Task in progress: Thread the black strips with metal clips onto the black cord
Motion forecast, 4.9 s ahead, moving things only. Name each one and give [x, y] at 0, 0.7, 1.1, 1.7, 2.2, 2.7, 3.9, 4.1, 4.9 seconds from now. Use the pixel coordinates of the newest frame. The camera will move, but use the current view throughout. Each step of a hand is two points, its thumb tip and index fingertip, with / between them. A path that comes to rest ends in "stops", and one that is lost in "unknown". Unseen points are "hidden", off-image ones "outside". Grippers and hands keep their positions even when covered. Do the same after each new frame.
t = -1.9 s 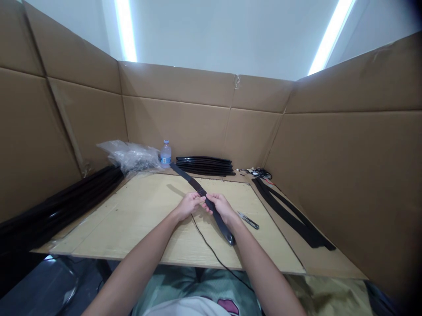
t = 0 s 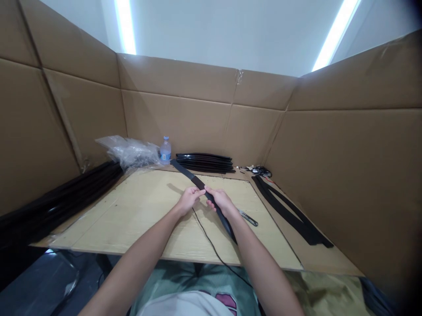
curved black strip: [205, 190] [205, 191] [203, 192] [205, 190] [203, 190] [202, 189] [199, 190] [199, 191] [197, 187]
left hand: [206, 191]/[205, 195] [204, 191]/[201, 194] [204, 192]/[202, 193] [204, 192]/[202, 197] [202, 189]/[200, 196] [201, 186]/[199, 193] [195, 184]/[193, 193] [196, 186]/[193, 193] [198, 187]/[196, 191]
right hand: [206, 187]/[207, 198] [207, 189]/[205, 193] [204, 195]/[204, 196] [203, 195]/[208, 196] [205, 189]/[202, 199] [205, 189]/[201, 196] [204, 197]/[201, 197] [201, 203]/[201, 200] [202, 199]/[203, 193]

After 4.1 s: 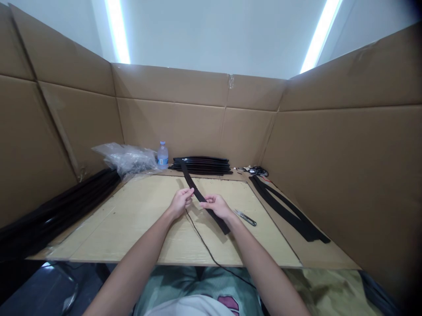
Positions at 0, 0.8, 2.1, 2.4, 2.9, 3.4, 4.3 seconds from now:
curved black strip: [197, 194] [194, 190] [198, 192] [196, 190] [197, 191] [197, 191] [188, 190]
right hand: [199, 206]/[199, 203] [200, 201]/[200, 196] [201, 202]/[204, 199] [200, 202]/[201, 196] [203, 197]/[203, 198] [199, 207]/[201, 202] [217, 186]/[211, 196]

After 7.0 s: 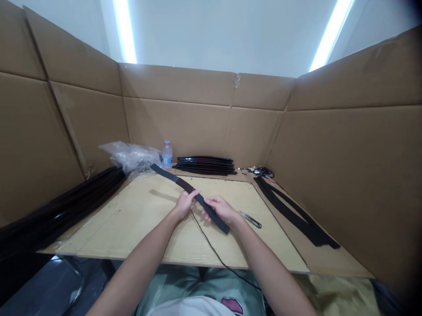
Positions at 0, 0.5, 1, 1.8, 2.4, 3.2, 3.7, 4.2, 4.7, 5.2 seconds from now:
curved black strip: [193, 192] [199, 188] [199, 192] [200, 192] [202, 194] [202, 192] [204, 193] [203, 195] [203, 192] [205, 194]
left hand: [200, 191]/[193, 198] [201, 190]/[199, 194] [200, 190]/[198, 196] [201, 191]/[197, 199] [202, 193]/[197, 201] [202, 193]/[197, 201] [203, 194]/[200, 202] [203, 194]/[199, 202] [204, 194]/[202, 201] [205, 196]/[203, 203]
right hand: [205, 200]/[203, 207] [207, 194]/[206, 201] [205, 202]/[203, 197] [206, 199]/[208, 199] [207, 197]/[209, 201] [207, 198]/[208, 198] [204, 202]/[207, 199] [202, 206]/[202, 199] [206, 199]/[207, 197] [204, 203]/[204, 200]

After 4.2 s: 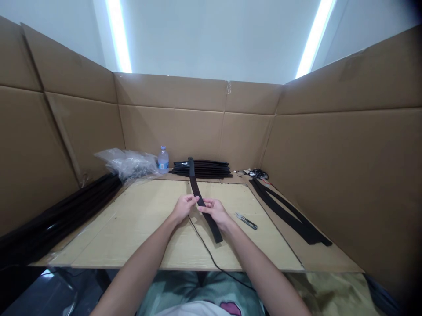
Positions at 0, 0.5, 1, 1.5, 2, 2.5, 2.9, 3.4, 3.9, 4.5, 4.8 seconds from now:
left hand: [199, 197]/[195, 205] [200, 197]/[198, 204] [201, 199]/[200, 207] [200, 196]/[197, 203] [201, 198]/[199, 205] [202, 198]/[199, 204] [202, 198]/[200, 206] [202, 200]/[200, 206] [204, 200]/[201, 207] [204, 198]/[202, 203] [204, 199]/[203, 203]
right hand: [198, 209]/[199, 202] [202, 202]/[203, 200] [200, 207]/[200, 204] [202, 201]/[201, 198] [201, 204]/[203, 202] [200, 205]/[200, 201] [205, 198]/[205, 201] [201, 209]/[202, 204] [205, 197]/[206, 202] [206, 196]/[206, 206] [205, 196]/[204, 202]

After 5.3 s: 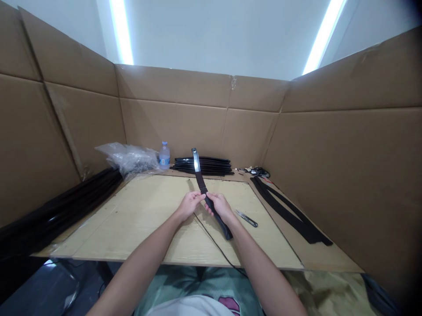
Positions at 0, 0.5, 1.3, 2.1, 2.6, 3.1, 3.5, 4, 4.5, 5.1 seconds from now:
right hand: [207, 193]/[206, 204] [207, 192]/[206, 203] [206, 190]/[206, 204] [204, 198]/[205, 201] [207, 193]/[207, 198] [208, 192]/[207, 199] [209, 193]/[208, 199] [209, 194]/[208, 199] [209, 194]/[208, 198] [205, 205]/[204, 197]

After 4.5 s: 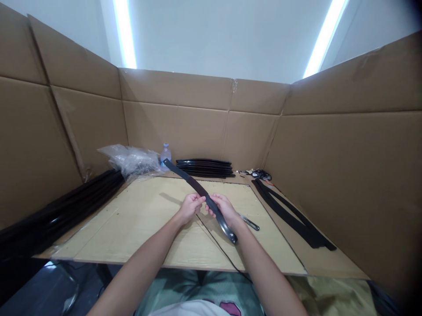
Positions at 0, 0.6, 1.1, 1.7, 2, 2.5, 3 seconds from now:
right hand: [210, 196]/[209, 201] [206, 208]/[205, 199] [206, 208]/[213, 205] [209, 204]/[210, 202] [209, 205]/[209, 197] [210, 214]/[206, 202] [216, 203]/[202, 217]

